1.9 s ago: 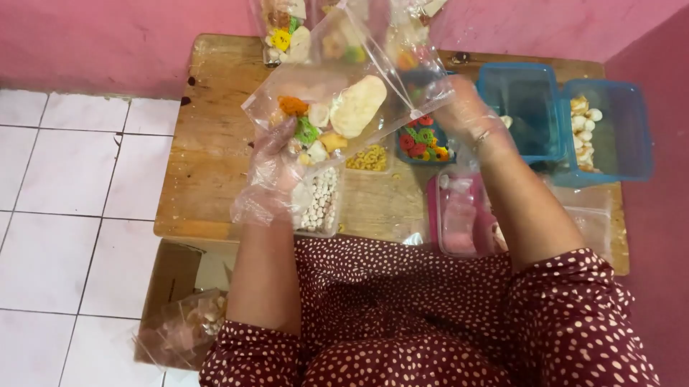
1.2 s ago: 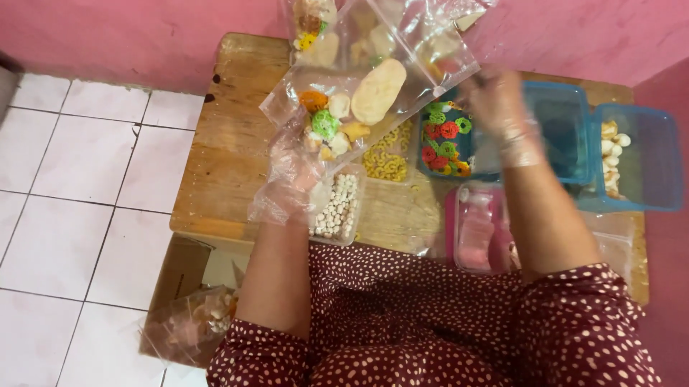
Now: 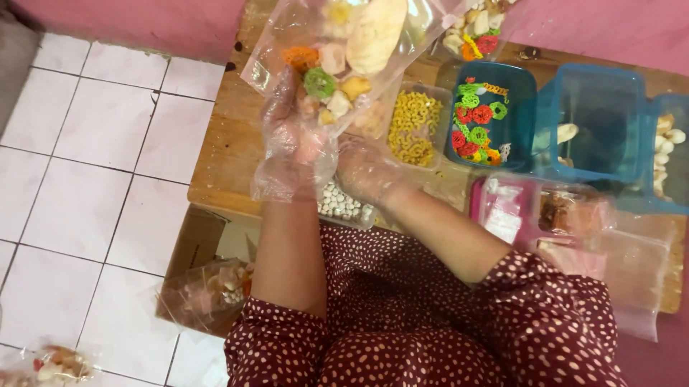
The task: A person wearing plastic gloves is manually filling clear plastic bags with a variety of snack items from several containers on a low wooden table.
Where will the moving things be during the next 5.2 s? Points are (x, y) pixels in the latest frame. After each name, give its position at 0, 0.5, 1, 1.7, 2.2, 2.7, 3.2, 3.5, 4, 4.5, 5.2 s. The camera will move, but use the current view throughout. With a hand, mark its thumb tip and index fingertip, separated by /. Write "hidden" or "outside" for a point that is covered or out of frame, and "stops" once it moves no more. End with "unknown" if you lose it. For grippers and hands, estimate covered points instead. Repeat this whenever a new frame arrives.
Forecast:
clear zip bag of mixed snacks: (353, 48) (367, 49) (389, 55) (395, 55) (389, 63) (415, 95) (425, 110) (434, 119) (449, 134) (456, 137) (458, 143)
small packet of yellow macaroni: hidden hidden hidden hidden (422, 161) (582, 108) (627, 90) (552, 121) (508, 137) (489, 137) (481, 149)
left hand: (289, 75)/(306, 58) (300, 80)/(315, 66) (316, 94)/(325, 82) (323, 90)/(324, 88) (324, 96)/(333, 79) (348, 116)/(352, 99) (354, 123)/(358, 108) (360, 130)/(361, 115) (398, 158)/(402, 133) (400, 161)/(407, 152) (405, 165)/(413, 155)
right hand: (350, 161)/(350, 170) (377, 157)/(382, 131) (382, 191)/(374, 184) (355, 161)/(367, 174) (435, 158)/(423, 152) (615, 104)/(614, 88) (648, 90)/(659, 71) (578, 124)/(574, 104) (570, 152)/(543, 106) (562, 145)/(546, 127) (551, 175)/(526, 143)

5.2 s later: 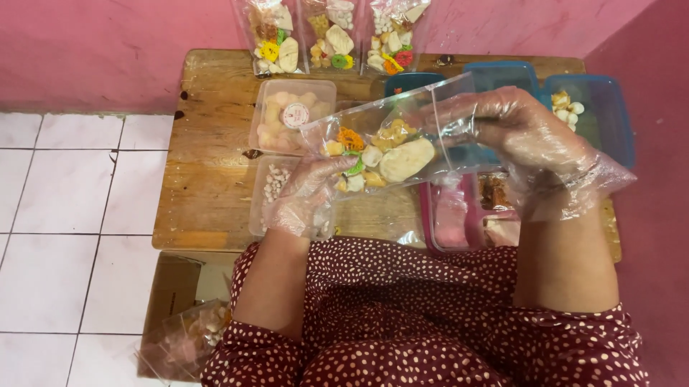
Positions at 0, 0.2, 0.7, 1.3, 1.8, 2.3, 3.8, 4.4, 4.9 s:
clear zip bag of mixed snacks: (390, 138) (388, 137) (387, 133) (387, 146) (384, 142) (384, 154) (389, 137) (392, 140) (396, 141)
small packet of yellow macaroni: (395, 132) (389, 131) (389, 127) (391, 142) (390, 139) (391, 152) (397, 121) (401, 132) (401, 130)
left hand: (348, 164)/(355, 155) (346, 163)/(353, 151) (343, 163)/(352, 151) (346, 166)/(353, 148) (345, 157)/(357, 147) (359, 175)/(359, 147) (362, 168)/(362, 139) (370, 168)/(371, 161) (348, 194)/(358, 180)
right hand: (455, 144)/(427, 120) (455, 148)/(428, 124) (455, 133)/(431, 113) (429, 152)/(389, 126) (417, 143)/(403, 132) (420, 156)/(407, 156) (436, 131)/(440, 119) (428, 133)/(423, 121) (430, 136)/(422, 119)

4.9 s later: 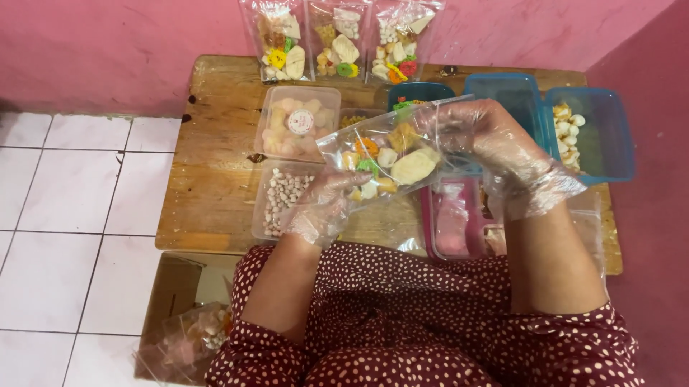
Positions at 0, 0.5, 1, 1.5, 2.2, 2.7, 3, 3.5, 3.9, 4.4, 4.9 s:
clear zip bag of mixed snacks: (398, 147) (397, 149) (396, 150) (400, 151) (394, 155) (397, 154) (395, 142) (389, 141) (392, 140) (370, 132) (320, 118)
small packet of yellow macaroni: (404, 137) (403, 142) (404, 143) (408, 145) (401, 152) (403, 149) (397, 142) (394, 140) (395, 138) (370, 122) (317, 104)
left hand: (350, 199)/(361, 185) (355, 187)/(363, 174) (346, 200)/(354, 183) (342, 205)/(354, 183) (350, 184)/(364, 163) (348, 177)/(360, 163) (340, 174)/(348, 154) (338, 176)/(346, 148) (338, 173)/(344, 156) (318, 163)/(330, 130) (273, 155)/(296, 140)
right hand: (432, 142)/(425, 126) (429, 146)/(418, 129) (421, 138)/(419, 124) (442, 155)/(425, 127) (424, 152)/(408, 129) (431, 156)/(423, 143) (476, 136)/(460, 116) (461, 152)/(463, 128) (488, 135)/(480, 130) (533, 107)/(498, 116) (422, 127)/(417, 121)

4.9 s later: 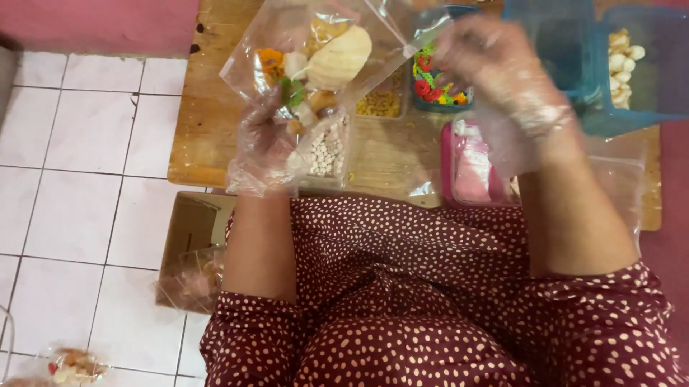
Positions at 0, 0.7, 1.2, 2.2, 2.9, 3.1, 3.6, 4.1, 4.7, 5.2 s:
clear zip bag of mixed snacks: (328, 48) (367, 75) (366, 64) (321, 47) (335, 50) (339, 53) (333, 55) (315, 43) (306, 35) (362, 63)
small packet of yellow macaroni: (325, 30) (365, 77) (366, 65) (317, 39) (332, 44) (336, 49) (330, 52) (311, 39) (297, 33) (361, 63)
small packet of white ball snacks: hidden hidden hidden hidden hidden hidden hidden hidden (449, 30) outside
left hand: (277, 91)/(302, 75) (311, 122)/(310, 83) (309, 106)/(311, 83) (292, 111)/(284, 108) (302, 123)/(301, 104) (292, 112)/(300, 104) (284, 104)/(279, 88) (268, 101)/(277, 87) (264, 113)/(267, 90) (314, 116)/(306, 56)
right hand: (445, 54)/(440, 48) (474, 22)/(469, 5) (509, 7)/outside (286, 153)/(291, 148) (277, 133)/(294, 94) (271, 125)/(293, 94) (309, 127)/(314, 132) (316, 141)/(312, 110) (462, 22)/(446, 3) outside

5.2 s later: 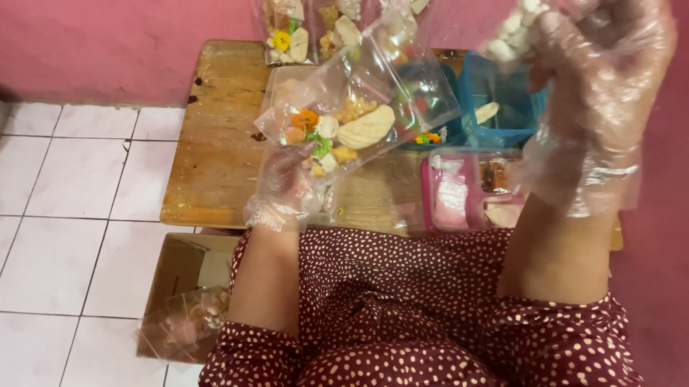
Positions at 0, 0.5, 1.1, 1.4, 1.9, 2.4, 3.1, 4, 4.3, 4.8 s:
clear zip bag of mixed snacks: (357, 108) (375, 116) (381, 121) (388, 119) (392, 121) (394, 124) stops
small packet of yellow macaroni: (356, 108) (381, 118) (387, 120) (397, 120) (400, 127) (404, 134) (405, 137) (405, 135) (405, 140) (406, 134)
small packet of white ball snacks: (512, 32) (461, 67) (469, 70) (460, 67) (421, 91) (405, 104) (393, 116) (391, 117) stops
left hand: (314, 153)/(306, 100) (329, 156)/(337, 121) (335, 155)/(339, 107) (345, 155)/(353, 134) (355, 157)/(368, 121) (350, 179)/(361, 153) (360, 163)/(370, 125) (348, 143)/(372, 122) (338, 165)/(356, 135) (343, 141)/(366, 122)
right hand: (545, 21)/outside (484, 65)/(502, 26) (495, 68)/(505, 33) (483, 72)/(495, 49) (456, 97)/(450, 72) (438, 109)/(430, 92) (433, 124)/(407, 107) (449, 117)/(427, 101) (449, 134)/(439, 123) (459, 128)/(450, 116)

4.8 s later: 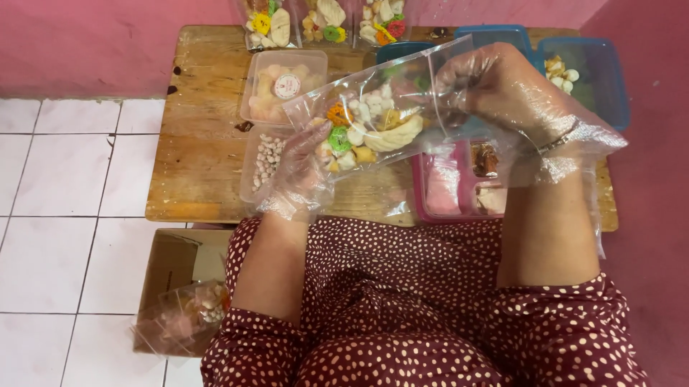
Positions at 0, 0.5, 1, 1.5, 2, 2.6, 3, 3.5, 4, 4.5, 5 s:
clear zip bag of mixed snacks: (381, 111) (377, 111) (356, 88) (360, 75) (367, 79) (373, 81) (374, 81) (377, 82) (377, 82) (390, 97) (404, 111)
small packet of yellow macaroni: (392, 119) (393, 115) (362, 89) (362, 71) (366, 73) (375, 77) (377, 79) (380, 79) (389, 81) (405, 102) (412, 120)
small packet of white ball snacks: (372, 105) (368, 104) (334, 82) (333, 67) (339, 69) (347, 73) (350, 72) (353, 72) (359, 72) (379, 91) (391, 105)
small sachet of red-brown seasoning: hidden hidden hidden (495, 155) (495, 155) (495, 155) (496, 158) (495, 156) (503, 156) (556, 49) (506, 75)
left hand: (327, 131)/(350, 110) (315, 138)/(324, 123) (294, 120)/(308, 99) (291, 112)/(306, 96) (296, 108)/(310, 89) (312, 121)/(317, 97) (306, 111)/(321, 94) (310, 113)/(330, 95) (321, 146)/(319, 106) (334, 123)/(348, 108) (345, 133)/(367, 108)
right hand: (446, 109)/(435, 98) (434, 106)/(426, 95) (536, 35)/(531, 26) (503, 123)/(500, 120) (493, 159)/(500, 148) (511, 171)/(505, 144) (518, 153)/(507, 143) (496, 163)/(494, 150) (522, 142)/(518, 138) (568, 46)/(571, 32) (501, 76)/(509, 57)

